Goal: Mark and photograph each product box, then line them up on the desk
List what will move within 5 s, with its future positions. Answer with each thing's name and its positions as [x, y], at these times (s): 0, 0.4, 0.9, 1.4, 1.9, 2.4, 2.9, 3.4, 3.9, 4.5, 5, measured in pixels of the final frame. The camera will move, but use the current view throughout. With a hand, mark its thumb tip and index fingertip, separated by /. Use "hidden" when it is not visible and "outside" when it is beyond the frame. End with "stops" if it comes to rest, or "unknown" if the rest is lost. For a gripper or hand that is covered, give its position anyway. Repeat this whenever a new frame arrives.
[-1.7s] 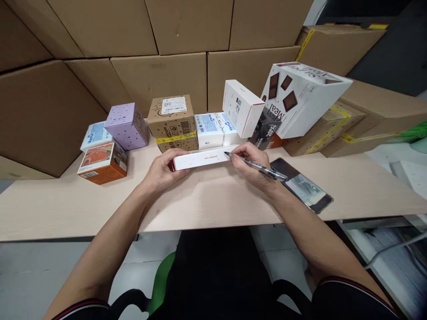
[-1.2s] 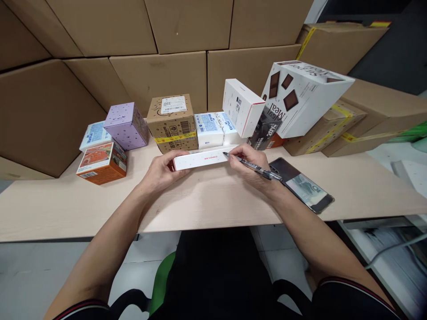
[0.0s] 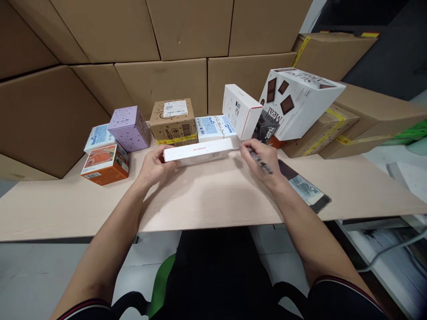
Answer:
slim white power bank box: [202, 152] [198, 151] [197, 151] [199, 153] [186, 156] [188, 156] [186, 156] [186, 156] [200, 154] [200, 154] [201, 163]
black pen: [258, 159] [236, 172] [225, 175] stops
smartphone in clear case: [304, 187] [304, 187] [290, 182] [277, 188] [220, 164] [225, 166] [224, 169] [224, 168] [284, 180] [301, 181] [313, 189]
left hand: [182, 163]/[175, 152] [180, 163]/[174, 151] [181, 163]/[175, 152] [183, 164]/[177, 152] [182, 165]/[177, 152] [182, 165]/[179, 153] [183, 166]/[178, 152] [183, 166]/[178, 152] [182, 166]/[179, 152] [183, 166]/[180, 153] [172, 169]/[173, 154]
right hand: [240, 148]/[237, 150] [240, 165]/[231, 165] [282, 189]/[291, 171] [273, 190]/[267, 171] [235, 146]/[206, 155] [238, 151]/[211, 156] [235, 154]/[209, 160] [234, 153]/[209, 159] [276, 175]/[268, 161] [295, 187]/[296, 171] [228, 173]/[228, 156]

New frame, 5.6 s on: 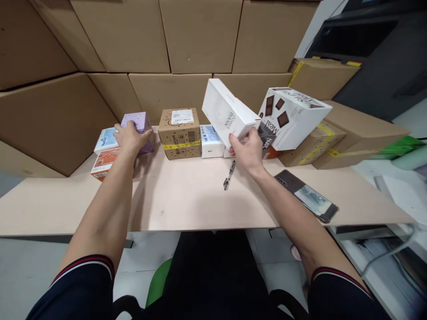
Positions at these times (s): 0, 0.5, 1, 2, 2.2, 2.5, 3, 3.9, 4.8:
slim white power bank box: [230, 113] [208, 125] stops
black pen: [230, 175] [230, 175] [230, 175] [230, 175] [230, 175] [230, 175] [230, 175] [238, 178] [291, 147]
purple patterned box: [138, 131] [120, 111] [200, 175] [204, 164] [205, 172] [208, 174] [205, 176] [205, 179] [210, 171]
left hand: [154, 130]/[139, 128] [114, 111]/[95, 93] [184, 172]/[185, 159] [191, 190]/[173, 139] [192, 190]/[179, 145] [188, 192]/[187, 152] [185, 166]/[191, 159] [187, 187]/[184, 155] [193, 192]/[188, 165]
right hand: [228, 132]/[236, 128] [203, 135]/[211, 136] [225, 155]/[224, 168] [239, 153]/[223, 163] [243, 150]/[228, 151] [234, 155]/[223, 158] [224, 168]/[223, 156] [242, 175]/[235, 176] [263, 147]/[267, 148]

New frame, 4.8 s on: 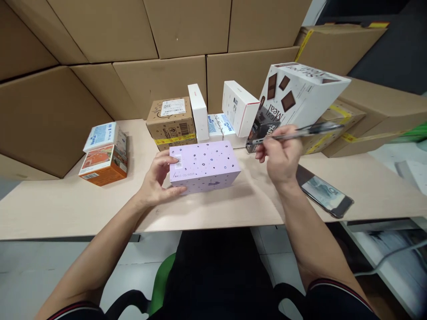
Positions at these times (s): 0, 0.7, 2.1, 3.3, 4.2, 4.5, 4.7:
black pen: [297, 134] [271, 139] [251, 162] [247, 177] stops
smartphone in clear case: [322, 191] [322, 191] [322, 191] [308, 183] [219, 197] [214, 191] [214, 191]
purple patterned box: [204, 166] [211, 173] [209, 172] [208, 172] [187, 175] stops
left hand: [186, 190]/[177, 162] [192, 196]/[191, 166] [189, 195]/[187, 165] stops
right hand: [264, 135]/[268, 137] [242, 141]/[242, 148] [245, 173]/[254, 175] [302, 192]/[309, 173] [243, 163]/[202, 162] [238, 161]/[200, 162] [237, 161]/[199, 161]

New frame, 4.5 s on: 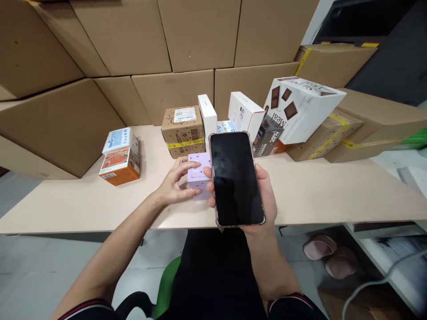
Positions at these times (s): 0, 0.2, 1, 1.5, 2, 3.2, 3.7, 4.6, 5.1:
smartphone in clear case: [236, 180] [236, 179] [234, 178] [306, 177] hidden [316, 187] stops
purple patterned box: [199, 175] [199, 175] [199, 175] [219, 174] [219, 174] [207, 175] [176, 175] [154, 135] [156, 138]
left hand: [200, 193]/[199, 166] [199, 193]/[200, 166] [200, 192]/[199, 166] [199, 193]/[199, 165] [199, 193]/[198, 165] [186, 192]/[192, 163] [143, 178]/[149, 150] [161, 135]/[141, 128] [144, 159]/[118, 149]
right hand: [248, 162]/[214, 162] [247, 162]/[212, 161] [247, 162]/[215, 156] [329, 161]/[279, 151] unknown

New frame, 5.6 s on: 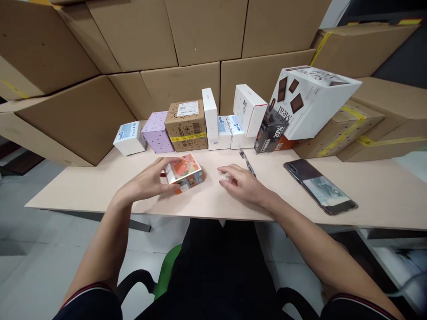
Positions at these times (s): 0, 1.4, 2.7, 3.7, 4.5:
black pen: [248, 163] [248, 163] [248, 163] [241, 162] [248, 130]
small orange box: [184, 172] [207, 161] [196, 149] [200, 161] [201, 162]
left hand: [178, 186]/[179, 161] [198, 183]/[200, 146] [198, 171]/[187, 136] [202, 177]/[198, 150] [204, 180]/[204, 159]
right hand: [221, 181]/[215, 171] [223, 180]/[219, 162] [224, 174]/[221, 162] [247, 168]/[250, 174] [223, 136]/[225, 142]

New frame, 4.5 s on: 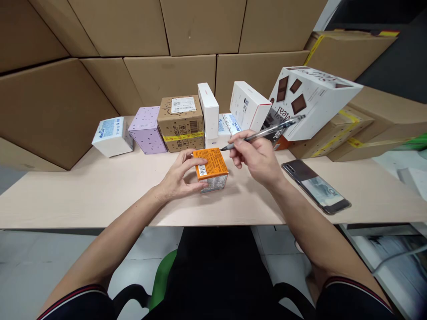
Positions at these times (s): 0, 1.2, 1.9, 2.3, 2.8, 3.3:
black pen: [263, 132] [237, 135] [239, 150] [232, 160] [245, 159] [245, 159]
smartphone in clear case: [316, 187] [316, 187] [316, 187] [316, 187] [316, 187] [306, 181]
right hand: [231, 138]/[232, 144] [217, 141]/[221, 148] [233, 159]/[238, 163] [237, 166]/[239, 168] [279, 178]/[293, 163] [298, 187]/[311, 171]

